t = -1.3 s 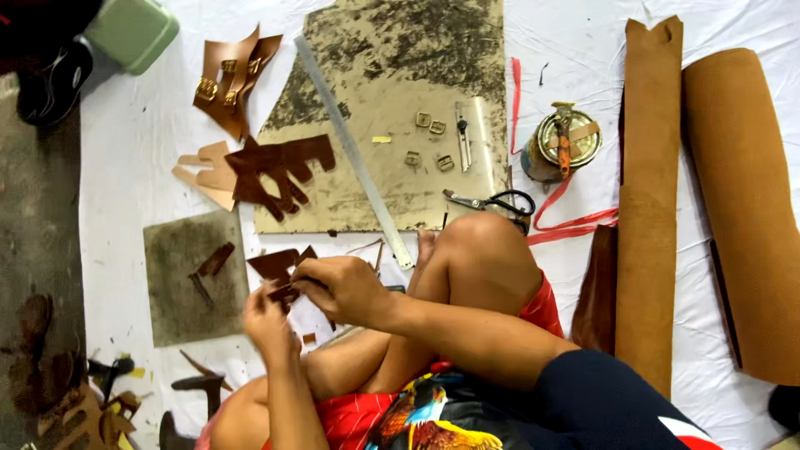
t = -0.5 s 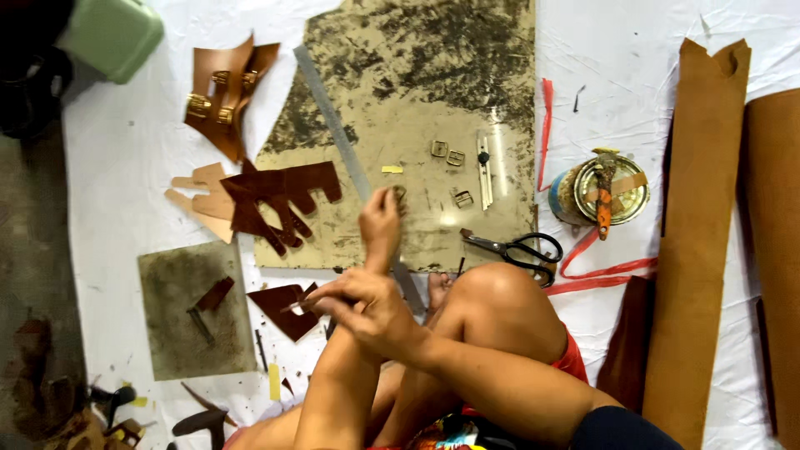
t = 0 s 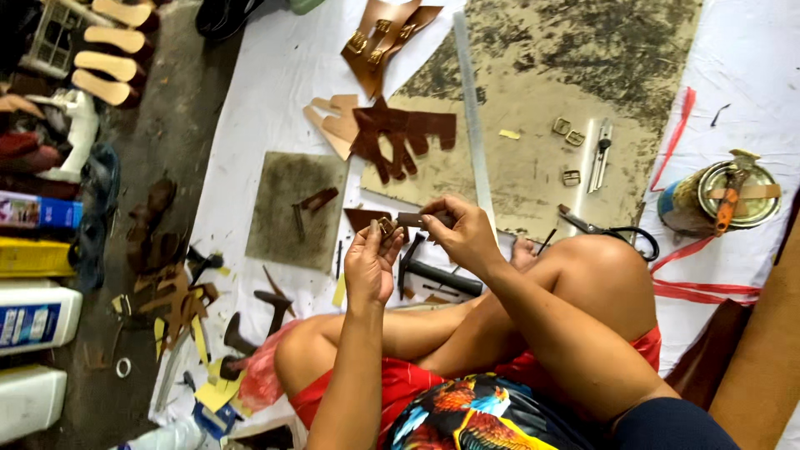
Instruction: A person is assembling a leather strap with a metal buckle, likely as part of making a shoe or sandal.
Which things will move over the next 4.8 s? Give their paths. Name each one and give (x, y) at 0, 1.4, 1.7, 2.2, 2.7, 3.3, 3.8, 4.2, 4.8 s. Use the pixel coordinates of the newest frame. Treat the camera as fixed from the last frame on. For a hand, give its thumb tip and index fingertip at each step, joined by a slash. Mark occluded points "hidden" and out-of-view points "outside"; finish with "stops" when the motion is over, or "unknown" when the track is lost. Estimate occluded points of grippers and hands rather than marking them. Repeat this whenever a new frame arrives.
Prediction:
brass buckle: (386, 228) (397, 226) (391, 229) (395, 223) (401, 233) (404, 231) (404, 230) (401, 244) (398, 239)
short brown leather strip: (411, 220) (404, 225) (397, 226) (406, 230) (405, 231) (404, 226) (402, 225) (401, 237) (400, 233)
left hand: (374, 224)/(379, 227) (394, 230)/(390, 232) (394, 230)/(390, 234) (394, 230)/(396, 233) (397, 232)/(401, 235) (405, 236)/(403, 232) (406, 236)/(404, 231) (394, 239)/(397, 231) (392, 238)/(389, 235)
right hand: (425, 217)/(422, 211) (413, 227)/(406, 221) (409, 233)/(405, 226) (417, 224)/(403, 217) (413, 239)/(412, 230) (409, 238)/(418, 231) (409, 239)/(414, 229) (408, 239)/(408, 224) (410, 230)/(408, 228)

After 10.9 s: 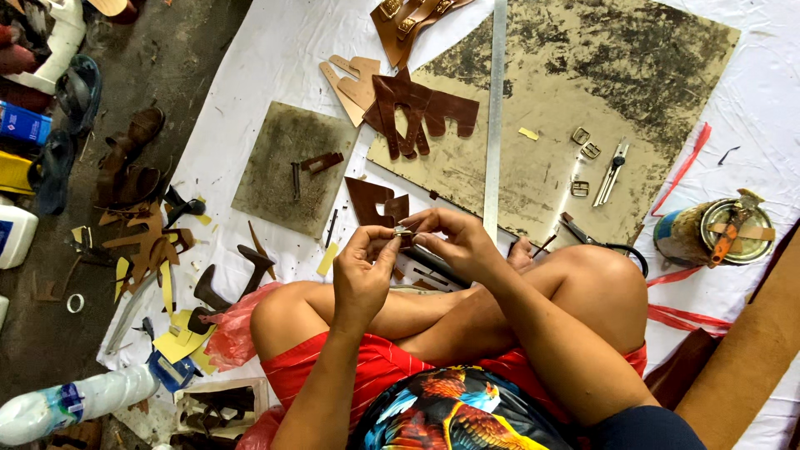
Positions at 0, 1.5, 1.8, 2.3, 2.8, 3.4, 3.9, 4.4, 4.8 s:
left hand: (395, 243)/(392, 237) (388, 236)/(388, 232) (394, 238)/(394, 237) (400, 239)/(399, 240) (394, 229)/(401, 233) (401, 237)/(413, 235) (397, 238)/(398, 243) (393, 235)/(389, 245) (395, 236)/(390, 246)
right hand: (416, 236)/(416, 237) (420, 222)/(413, 216) (407, 250)/(401, 223) (408, 241)/(402, 231) (412, 233)/(408, 236) (407, 242)/(408, 245) (408, 240)/(406, 244) (410, 231)/(404, 245) (401, 254)/(403, 256)

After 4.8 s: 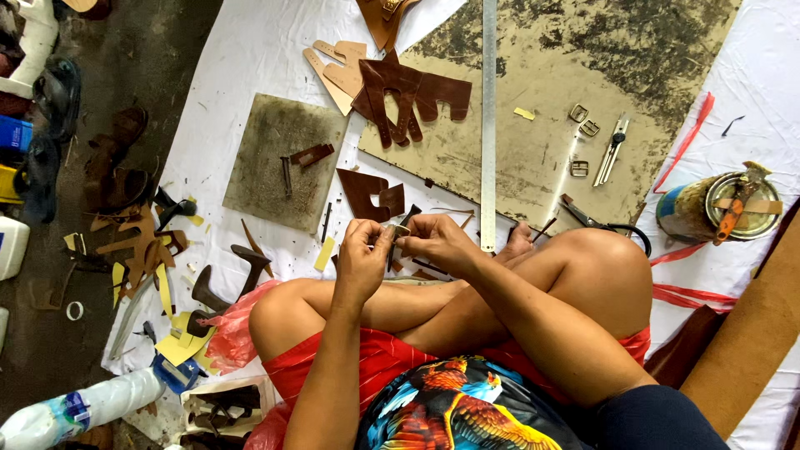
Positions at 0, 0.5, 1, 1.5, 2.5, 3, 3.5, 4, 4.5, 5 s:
brass buckle: (398, 230) (385, 223) (374, 216) (372, 209) (357, 209) (374, 224) (393, 226) (379, 233) stops
short brown leather strip: (395, 240) (385, 229) (372, 221) (366, 213) (347, 211) (361, 228) (382, 229) (364, 236) stops
dark brown leather upper piece with two straps: (384, 91) (384, 91) (384, 91) (366, 81) (344, 152) (442, 275) (501, 278) (449, 255) (448, 250) (451, 257)
left hand: (390, 228)/(386, 239) (370, 217)/(381, 227) (378, 225)/(368, 212) (370, 213)/(364, 201) (350, 215)/(345, 198) (374, 234)/(366, 206) (396, 237)/(394, 209) (374, 235)/(372, 218) (377, 239)/(375, 223) (382, 244)/(377, 223)
right hand: (397, 247)/(399, 249) (395, 241)/(390, 245) (402, 250)/(401, 248) (413, 134)/(404, 119) (396, 160)/(390, 163) (399, 223)/(387, 221) (399, 222)/(391, 215) (404, 227)/(391, 219) (405, 228)/(394, 226) (401, 233)/(393, 230)

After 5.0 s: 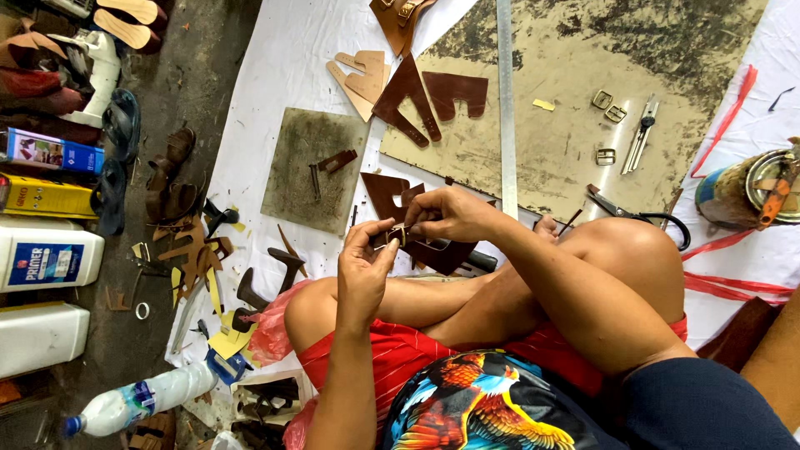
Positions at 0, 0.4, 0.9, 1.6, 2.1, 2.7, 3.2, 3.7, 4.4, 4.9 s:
dark brown leather upper piece with two straps: (444, 247) (450, 254) (453, 253) (462, 252) (458, 242) (458, 246) (460, 253) (464, 252) (464, 238) (460, 235)
left hand: (397, 242)/(391, 221) (400, 246)/(384, 214) (400, 247)/(386, 220) (406, 252)/(393, 224) (397, 250)/(382, 224) (396, 248)/(382, 231) (402, 249)/(394, 229) (380, 236)/(373, 221) (394, 232)/(394, 230) (391, 237)/(389, 234)
right hand: (415, 230)/(407, 227) (411, 229)/(408, 229) (410, 233)/(410, 232) (416, 236)/(415, 235) (420, 225)/(419, 224) (405, 236)/(397, 226) (403, 241)/(405, 241) (407, 220)/(428, 235) (412, 231)/(416, 223) (411, 234)/(411, 229)

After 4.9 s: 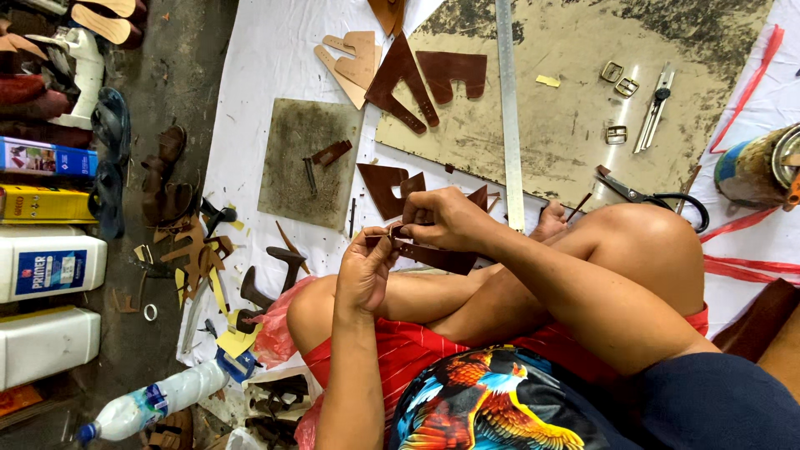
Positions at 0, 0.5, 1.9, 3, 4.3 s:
brass buckle: (390, 234) (389, 226) (384, 227) (375, 228) (376, 221)
short brown leather strip: (376, 239) (377, 231) (371, 231) (369, 232) (364, 225)
dark brown leather upper piece with two straps: (454, 246) (446, 250) (438, 249) (433, 232) (443, 196)
left hand: (388, 236)/(386, 232) (384, 227)/(392, 221) (374, 228)/(387, 229) (369, 227)/(378, 222) (362, 222)/(373, 218)
right hand: (407, 234)/(408, 228) (403, 235)/(402, 224) (407, 237)/(404, 223) (417, 218)/(413, 193) (404, 220)/(411, 219)

